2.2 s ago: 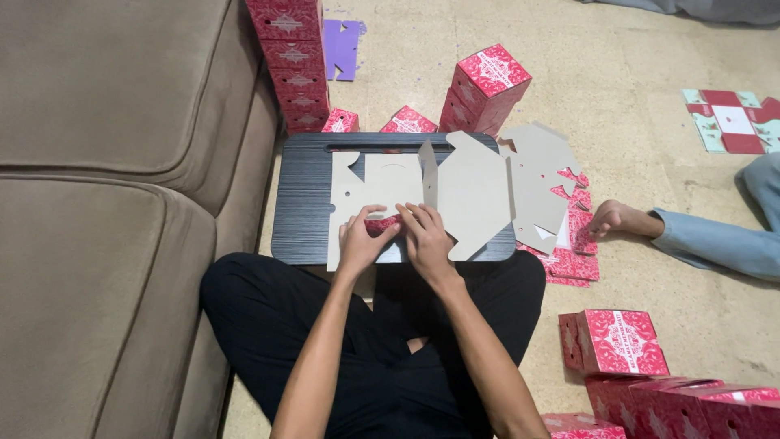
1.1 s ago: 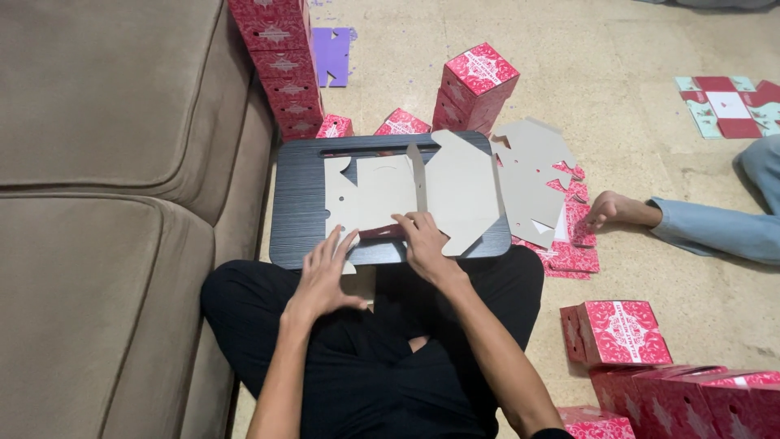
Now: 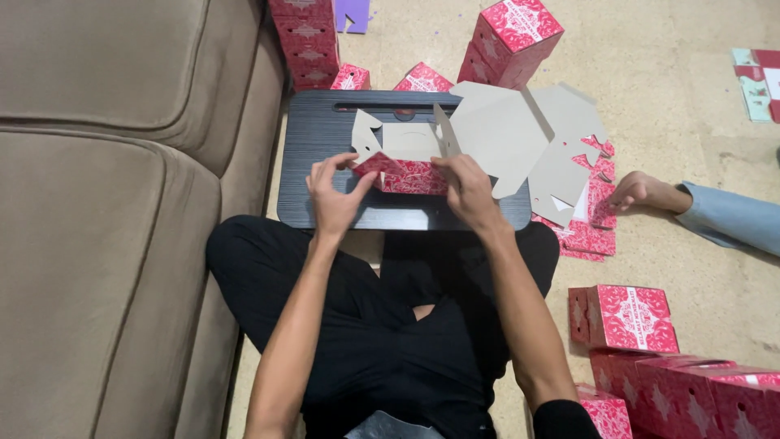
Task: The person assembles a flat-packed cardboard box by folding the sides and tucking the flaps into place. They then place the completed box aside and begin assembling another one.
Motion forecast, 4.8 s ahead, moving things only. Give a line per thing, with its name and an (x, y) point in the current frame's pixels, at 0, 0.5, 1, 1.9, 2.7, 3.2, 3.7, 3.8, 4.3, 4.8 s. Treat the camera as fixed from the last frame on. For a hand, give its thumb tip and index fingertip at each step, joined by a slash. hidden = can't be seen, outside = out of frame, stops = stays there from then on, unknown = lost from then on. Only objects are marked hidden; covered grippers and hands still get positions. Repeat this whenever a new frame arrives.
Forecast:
red patterned cardboard box: (420, 152) (420, 153) (420, 154) (424, 154) (394, 152) (397, 151) (411, 143) (416, 145) (422, 137) (414, 140)
left hand: (376, 175)/(358, 158) (386, 171)/(376, 160) (391, 179)/(384, 175) (412, 201)/(402, 194) (422, 200)/(410, 194) (421, 200)/(419, 194) (411, 195)/(415, 184) (411, 190)/(411, 186) (416, 146)/(416, 135) (394, 122)/(389, 115)
right hand: (446, 169)/(431, 164) (442, 174)/(427, 170) (439, 177)/(425, 176) (426, 193)/(413, 196) (429, 190)/(415, 185) (427, 189)/(426, 170) (425, 186)/(428, 182) (424, 186)/(426, 183) (440, 147)/(425, 138) (436, 143)/(426, 136)

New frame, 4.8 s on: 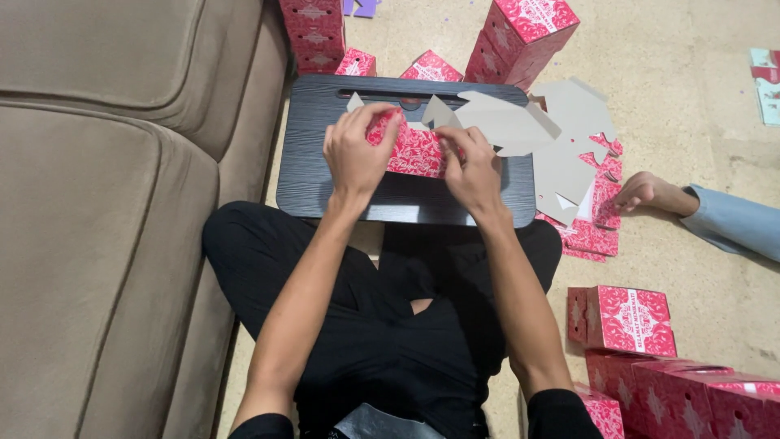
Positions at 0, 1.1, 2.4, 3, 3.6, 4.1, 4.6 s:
red patterned cardboard box: (420, 137) (387, 139) (385, 162) (405, 157) (401, 146) (395, 159) (397, 159)
left hand: (401, 117)/(396, 110) (429, 196)/(416, 180) (399, 162)/(396, 168) (373, 201)/(399, 188) (406, 179)/(405, 180) (412, 182)/(410, 188) (410, 184)/(406, 192)
right hand: (443, 140)/(433, 132) (431, 175)/(416, 172) (382, 228)/(382, 225) (414, 232)/(435, 193) (434, 197)/(428, 185) (435, 195)/(440, 189) (442, 177)/(449, 170)

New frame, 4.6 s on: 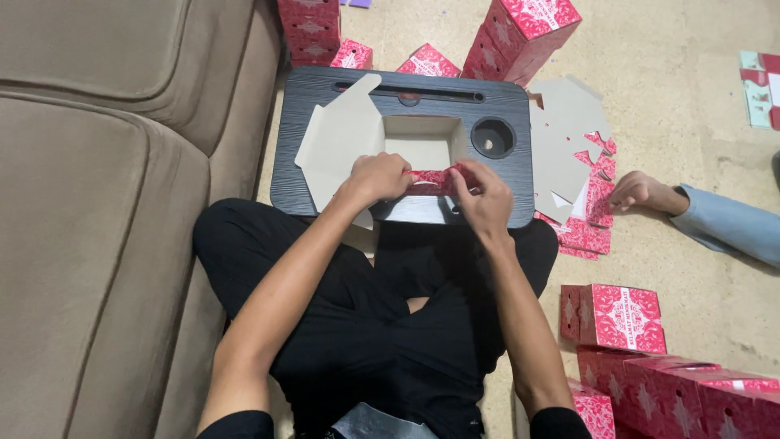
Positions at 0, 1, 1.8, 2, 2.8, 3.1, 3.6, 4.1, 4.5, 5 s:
red patterned cardboard box: (402, 151) (403, 150) (405, 145) (407, 144) (406, 147) (402, 150) (402, 152) (407, 148) (414, 149) (420, 147)
left hand: (414, 176)/(409, 185) (414, 180)/(412, 181) (419, 178)/(415, 152) (382, 194)/(377, 174) (402, 198)/(407, 162) (400, 170)/(391, 156) (402, 168)/(393, 158) (382, 171)/(391, 161) (378, 143)/(387, 111) (391, 130)/(366, 105)
right hand: (448, 170)/(456, 163) (459, 178)/(445, 171) (453, 183)/(440, 174) (462, 172)/(443, 165) (464, 168)/(443, 160) (446, 180)/(429, 165) (440, 178)/(424, 163) (397, 217)/(404, 171) (466, 154)/(472, 135) (458, 148)/(459, 136)

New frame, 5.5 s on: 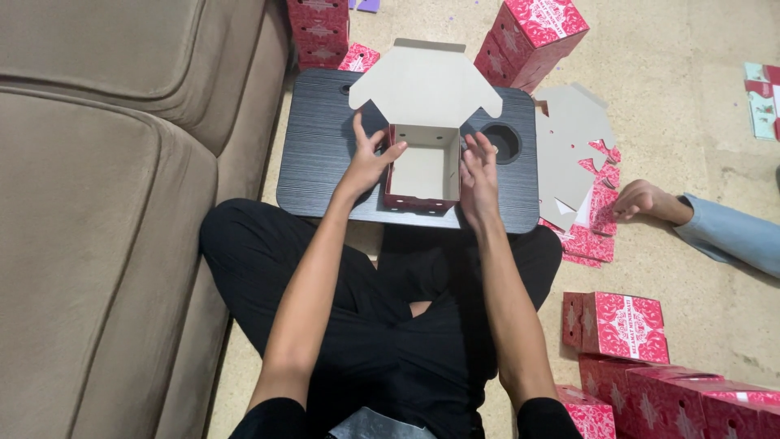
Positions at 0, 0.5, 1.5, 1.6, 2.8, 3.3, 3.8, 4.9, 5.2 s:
red patterned cardboard box: (423, 155) (422, 154) (421, 160) (421, 160) (427, 171) stops
left hand: (404, 145)/(357, 115) (389, 136)/(367, 106) (338, 105)/(342, 90) (329, 97)/(345, 85) (386, 170)/(385, 135) (385, 178)/(387, 148) (381, 181)/(388, 144) (372, 182)/(390, 150) (379, 187)/(394, 162)
right hand: (467, 153)/(479, 133) (462, 154)/(475, 134) (501, 137)/(502, 122) (516, 132)/(511, 114) (481, 170)/(472, 140) (465, 183)/(468, 149) (466, 182)/(463, 152) (475, 187)/(458, 166) (443, 202)/(450, 171)

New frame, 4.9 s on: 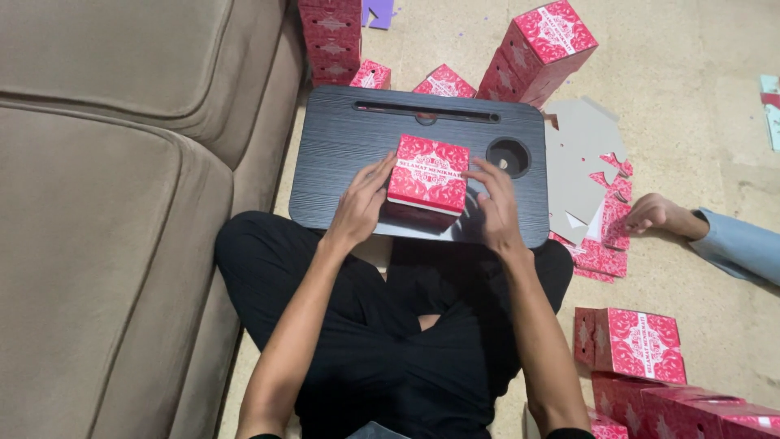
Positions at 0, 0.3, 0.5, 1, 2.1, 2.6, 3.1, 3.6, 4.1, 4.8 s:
red patterned cardboard box: (428, 180) (430, 177) (429, 176) (430, 170) (479, 40) (549, 28) (539, 29) (533, 25) (520, 20) (520, 20)
left hand: (380, 190)/(397, 158) (386, 195)/(402, 171) (404, 209)/(406, 178) (405, 204)/(407, 185) (430, 104)/(415, 62) (448, 145)/(451, 130) stops
right hand: (481, 195)/(464, 175) (450, 210)/(456, 179) (449, 213)/(452, 189) (463, 197)/(453, 182) (478, 137)/(504, 99) (554, 52)/(601, 42) (545, 58)/(589, 47) (537, 57)/(585, 50) (591, 110)/(608, 106) (534, 235)/(535, 210)

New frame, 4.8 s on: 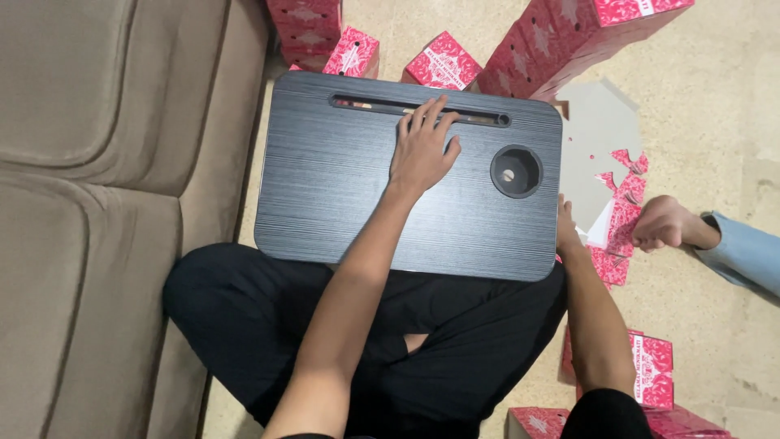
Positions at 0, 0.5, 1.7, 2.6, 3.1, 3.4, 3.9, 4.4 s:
flat cardboard box blank: (595, 152) (641, 154) (380, 223) (408, 221) (400, 224) (401, 234) (411, 235) (413, 240)
left hand: (456, 138)/(458, 120) (463, 137)/(465, 119) (371, 220)/(374, 194) (424, 222)/(409, 152) (425, 209)/(407, 160) (419, 190)/(410, 156) (423, 193)/(423, 153) (420, 185)/(420, 154)
right hand: (542, 223)/(546, 194) (637, 202)/(657, 185) (397, 311)/(372, 299) (394, 329)/(382, 309) (392, 306)/(391, 276) (405, 305)/(398, 290) (434, 164)/(420, 144) (431, 170)/(424, 154)

